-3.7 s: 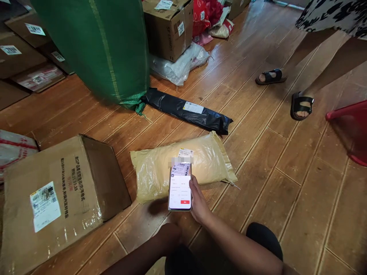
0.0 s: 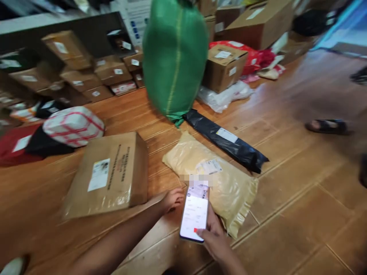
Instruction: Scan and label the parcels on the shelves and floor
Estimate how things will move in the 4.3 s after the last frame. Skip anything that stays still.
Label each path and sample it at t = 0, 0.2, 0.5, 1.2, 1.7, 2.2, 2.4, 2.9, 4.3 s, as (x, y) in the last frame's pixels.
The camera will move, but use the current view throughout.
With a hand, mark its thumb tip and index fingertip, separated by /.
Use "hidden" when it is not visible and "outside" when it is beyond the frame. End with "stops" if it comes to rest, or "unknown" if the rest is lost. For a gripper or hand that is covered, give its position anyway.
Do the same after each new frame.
smartphone: (195, 212) (192, 212) (176, 217) (121, 264) (102, 252) (118, 248) (99, 250) (43, 221) (37, 211)
right hand: (195, 231)/(201, 197) (191, 231)/(201, 197) (174, 235)/(183, 199) outside/(137, 236) (99, 255)/(115, 231) (114, 249)/(130, 226) (106, 244)/(109, 230) (53, 203)/(53, 201) (44, 196)/(47, 196)

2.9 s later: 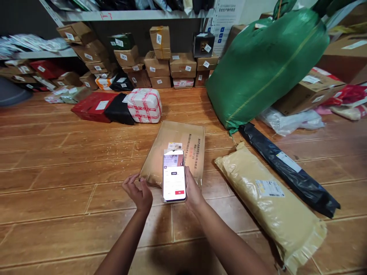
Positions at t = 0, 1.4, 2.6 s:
smartphone: (174, 177) (171, 168) (216, 185)
left hand: (143, 179)/(139, 175) (148, 179)/(147, 176) (176, 180)/(174, 181)
right hand: (187, 166)/(175, 164) (182, 158)/(171, 157) (220, 203)/(215, 175)

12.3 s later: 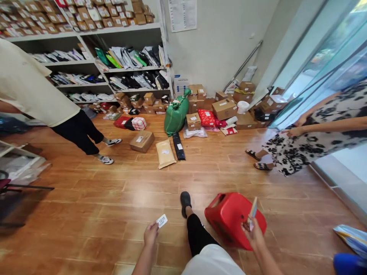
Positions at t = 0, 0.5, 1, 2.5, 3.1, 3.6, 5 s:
smartphone: (252, 213) (182, 129) (163, 130) (164, 161) stops
small white number sticker: (162, 221) (155, 164) (152, 140) (163, 158) (162, 158) (163, 161) hidden
right hand: (250, 217)/(250, 221) (181, 131)/(180, 131) (160, 129)/(163, 132) (163, 161)/(164, 161) (163, 161)/(164, 162) (163, 161)/(164, 162) (161, 160)/(166, 160)

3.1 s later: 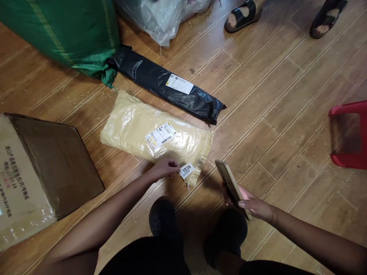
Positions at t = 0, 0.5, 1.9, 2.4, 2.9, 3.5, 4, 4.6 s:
smartphone: (233, 189) (229, 189) (219, 175) (210, 181) (196, 178) (182, 180) (160, 162) (164, 162)
small white number sticker: (186, 170) (195, 173) hidden hidden hidden hidden hidden hidden
left hand: (181, 170)/(179, 171) (192, 174)/(189, 175) (193, 165)/(208, 162) (197, 166)/(204, 161) (182, 166)/(188, 161) (166, 166)/(174, 161) (144, 152)/(154, 145) (147, 151)/(155, 144)
right hand: (241, 205)/(222, 186) (237, 202)/(219, 185) (216, 196)/(221, 170) (215, 173)/(208, 171) (194, 208)/(200, 163) (184, 169)/(182, 170) (167, 148)/(159, 149) (169, 147)/(161, 147)

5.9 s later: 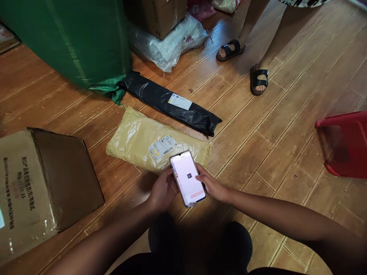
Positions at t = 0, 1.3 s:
smartphone: (188, 179) (266, 224)
left hand: (175, 170)/(181, 165) (193, 200)/(193, 196)
right hand: (194, 177)/(187, 167) (280, 207)/(250, 211)

